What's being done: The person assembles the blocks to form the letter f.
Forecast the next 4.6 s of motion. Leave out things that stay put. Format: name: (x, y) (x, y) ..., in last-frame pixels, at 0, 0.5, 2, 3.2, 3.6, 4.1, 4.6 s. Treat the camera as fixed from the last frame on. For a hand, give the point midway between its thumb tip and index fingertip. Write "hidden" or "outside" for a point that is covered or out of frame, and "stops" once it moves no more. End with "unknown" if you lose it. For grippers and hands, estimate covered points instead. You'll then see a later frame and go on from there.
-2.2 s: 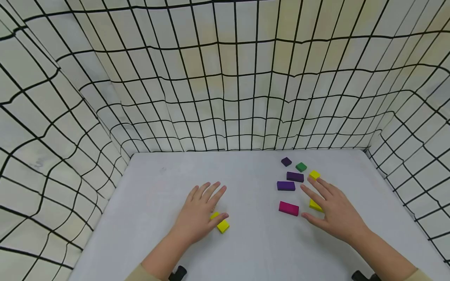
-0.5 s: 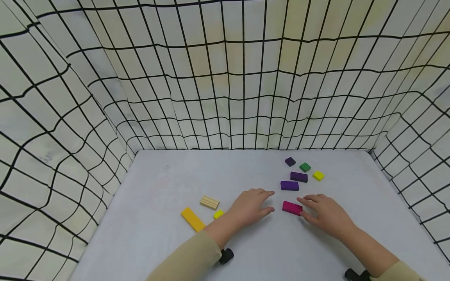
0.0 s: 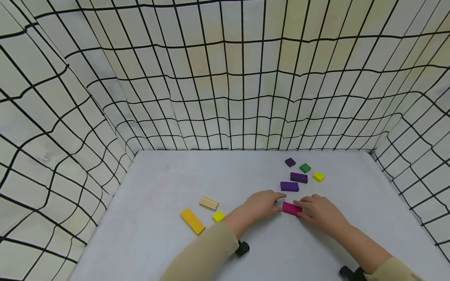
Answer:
magenta rectangular block: (292, 208) (292, 209) (273, 223) (268, 226) (268, 226) (267, 227) (264, 227)
left hand: (274, 203) (276, 205) (259, 217) (253, 221) (254, 225) stops
right hand: (287, 209) (286, 211) (264, 226) (263, 219) (260, 221) (261, 224) (258, 225)

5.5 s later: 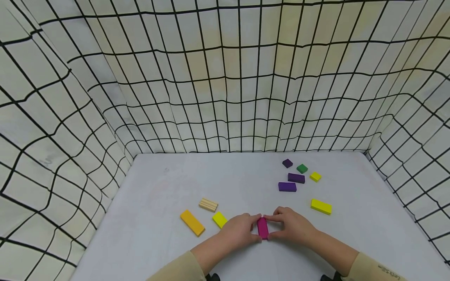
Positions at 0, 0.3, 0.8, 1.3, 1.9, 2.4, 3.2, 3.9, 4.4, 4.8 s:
yellow rectangular block: (220, 220) (220, 220) (220, 220) (220, 220) (224, 222) (223, 222) (232, 216) (249, 208) (254, 207) (253, 205)
left hand: (253, 227) (250, 224) (239, 218) (217, 215) (216, 222) (217, 222) (226, 217) (241, 207) (245, 206) (243, 203)

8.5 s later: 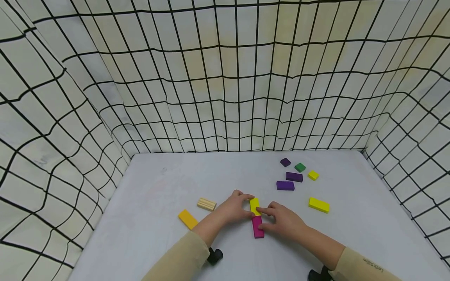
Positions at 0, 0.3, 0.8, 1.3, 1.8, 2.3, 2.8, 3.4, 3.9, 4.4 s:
long orange block: (188, 220) (188, 220) (188, 220) (188, 220) (188, 220) (188, 220) (193, 220) (197, 220) stops
left hand: (246, 206) (245, 205) (239, 202) (213, 199) (186, 208) (182, 217) (183, 220) (184, 219) (184, 217) (183, 211)

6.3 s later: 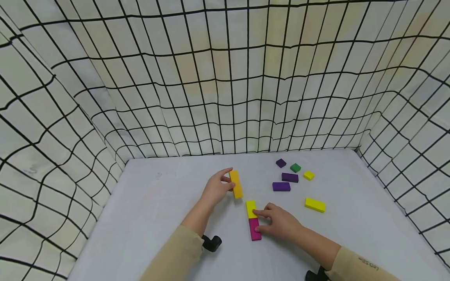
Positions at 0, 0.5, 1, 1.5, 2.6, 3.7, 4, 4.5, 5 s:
long orange block: (236, 184) (244, 185) (246, 186) (247, 190) stops
left hand: (225, 175) (233, 177) (235, 179) (237, 183) (238, 183) (237, 183) (237, 183) (237, 180) (229, 181)
right hand: (245, 220) (245, 221) (245, 221) (245, 221) (245, 220) (244, 209) stops

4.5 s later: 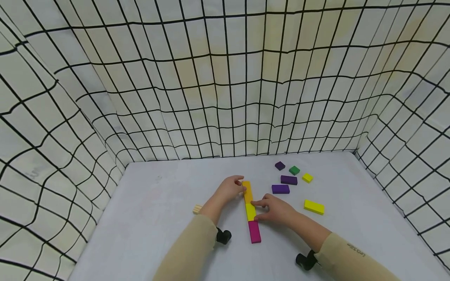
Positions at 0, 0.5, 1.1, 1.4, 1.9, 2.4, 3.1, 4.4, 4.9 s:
striped natural wood block: (198, 209) (198, 209) (198, 209) (198, 209) (198, 209) (204, 211) (204, 212) (227, 188) (230, 186)
left hand: (237, 183) (229, 183) (207, 192) (197, 198) (195, 206) (196, 210) (199, 210) (222, 188) (224, 187)

